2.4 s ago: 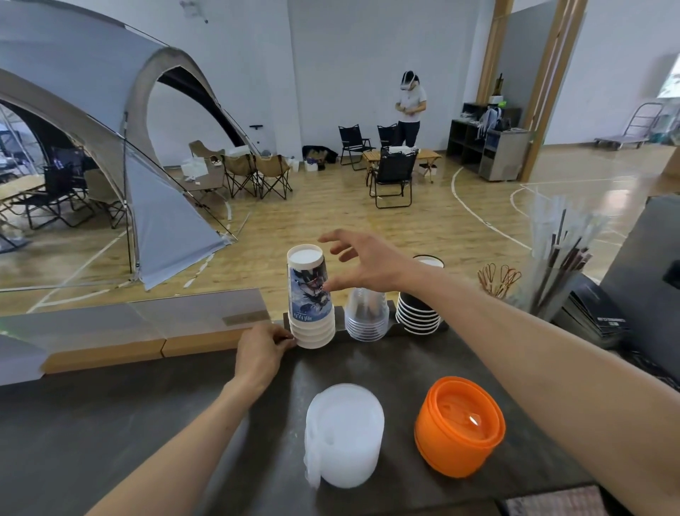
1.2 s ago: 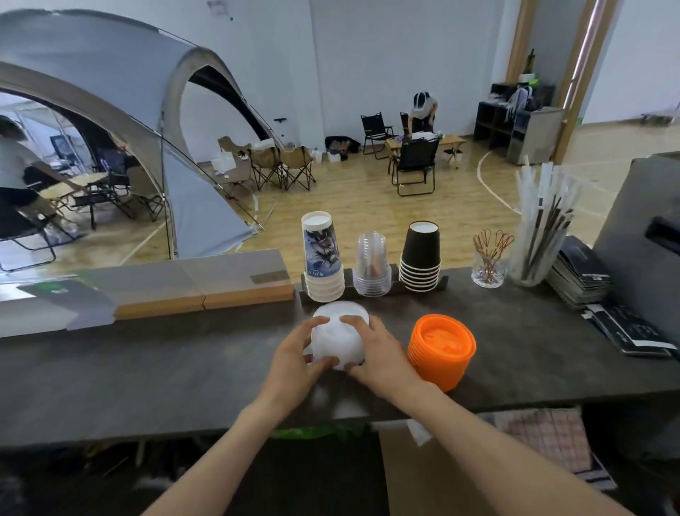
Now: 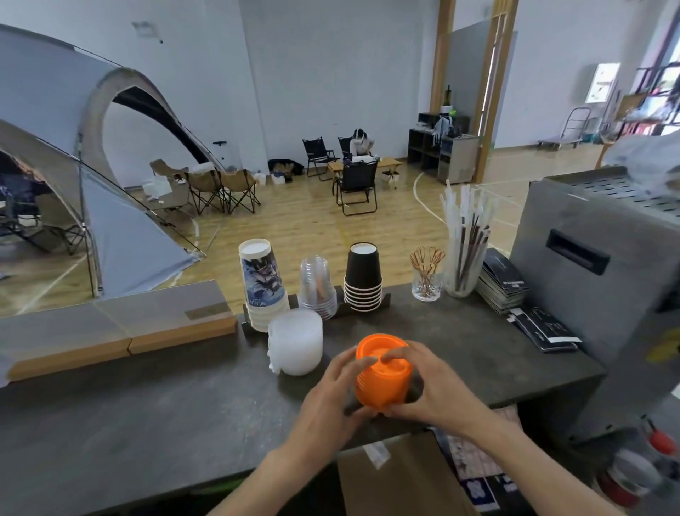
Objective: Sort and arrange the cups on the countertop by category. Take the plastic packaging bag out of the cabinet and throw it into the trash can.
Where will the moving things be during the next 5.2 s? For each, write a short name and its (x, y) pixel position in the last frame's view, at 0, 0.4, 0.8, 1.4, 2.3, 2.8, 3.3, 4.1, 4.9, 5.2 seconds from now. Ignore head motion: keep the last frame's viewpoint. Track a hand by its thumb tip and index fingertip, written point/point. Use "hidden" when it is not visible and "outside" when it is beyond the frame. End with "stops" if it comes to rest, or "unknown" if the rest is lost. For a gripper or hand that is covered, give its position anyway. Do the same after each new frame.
stack of orange lids: (382, 371) (361, 331) (359, 322) stops
left hand: (379, 413)/(378, 355) (357, 360)/(353, 317) (359, 352)/(351, 305) (290, 390)/(282, 379) unknown
right hand: (382, 413)/(380, 360) (359, 366)/(357, 320) (360, 355)/(357, 307) (332, 348)/(333, 339) outside outside outside outside outside outside

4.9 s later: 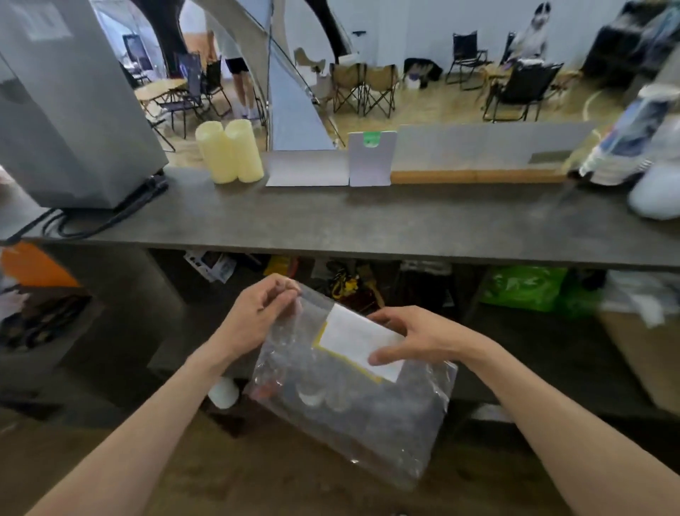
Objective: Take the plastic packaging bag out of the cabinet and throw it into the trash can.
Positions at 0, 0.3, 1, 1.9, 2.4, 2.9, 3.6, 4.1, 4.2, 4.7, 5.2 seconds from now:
clear plastic bag with white label: (353, 378) (447, 355) outside outside outside outside outside outside outside hidden hidden
left hand: (293, 292)/(300, 295) (436, 305)/(377, 238) outside outside outside outside outside outside outside outside outside
right hand: (371, 359)/(365, 330) (494, 356)/(485, 346) outside outside outside outside outside outside outside outside outside

